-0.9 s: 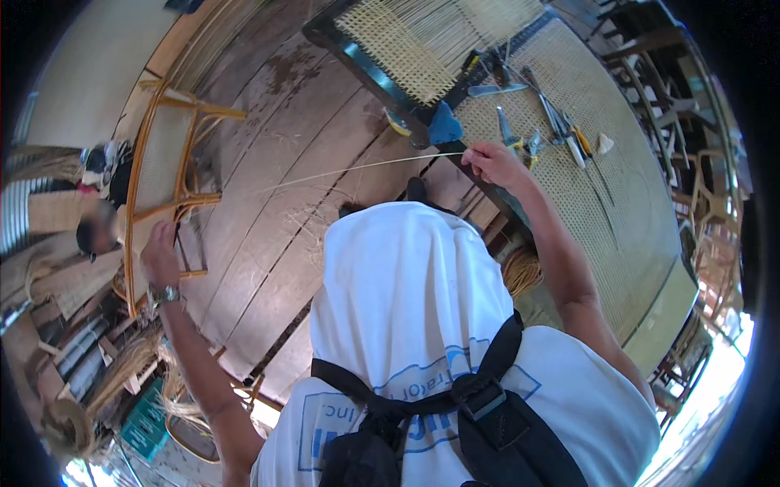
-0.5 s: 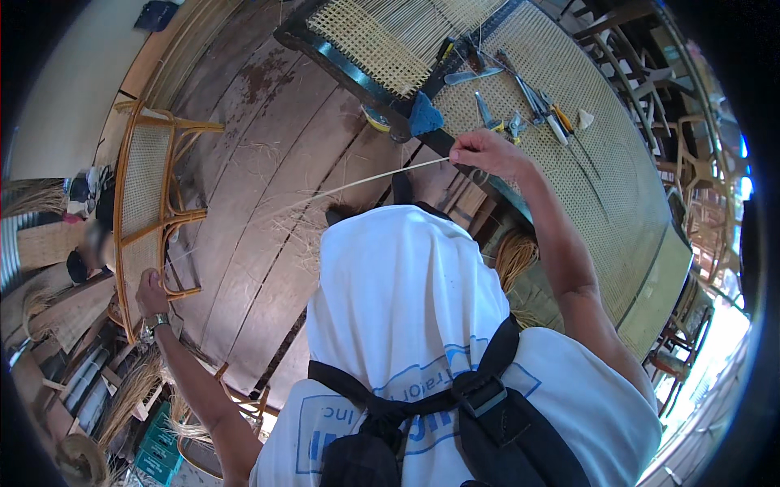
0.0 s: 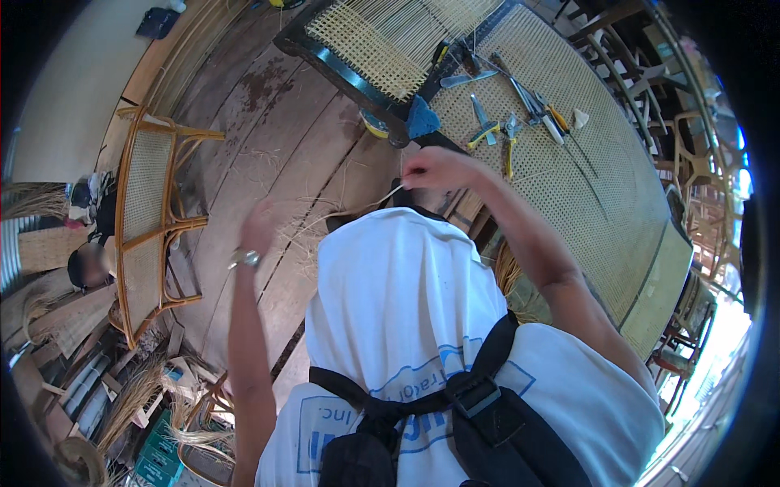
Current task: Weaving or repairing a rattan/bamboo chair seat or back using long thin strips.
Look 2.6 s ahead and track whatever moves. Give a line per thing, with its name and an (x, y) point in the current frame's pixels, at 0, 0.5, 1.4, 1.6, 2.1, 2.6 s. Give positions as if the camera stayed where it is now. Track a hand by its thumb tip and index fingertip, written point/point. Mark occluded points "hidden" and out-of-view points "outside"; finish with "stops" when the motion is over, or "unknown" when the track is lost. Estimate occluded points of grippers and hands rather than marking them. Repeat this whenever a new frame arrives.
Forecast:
long thin rattan strip: (331, 215) (373, 178) (296, 204) (279, 210) (282, 195) (283, 192)
yellow-handled cutting pliers: (503, 131) (503, 131) (503, 131) (501, 131) (480, 173) (432, 204)
left hand: (278, 224)/(269, 208) (350, 206)/(352, 195) (256, 274)/(259, 272) (272, 217)/(276, 218) (270, 196)/(278, 195) (266, 195)/(274, 195)
right hand: (406, 184)/(410, 180) (394, 164)/(395, 162) (488, 146)/(504, 124) (504, 142)/(513, 128) (494, 161)/(488, 170) (431, 207)/(436, 201)

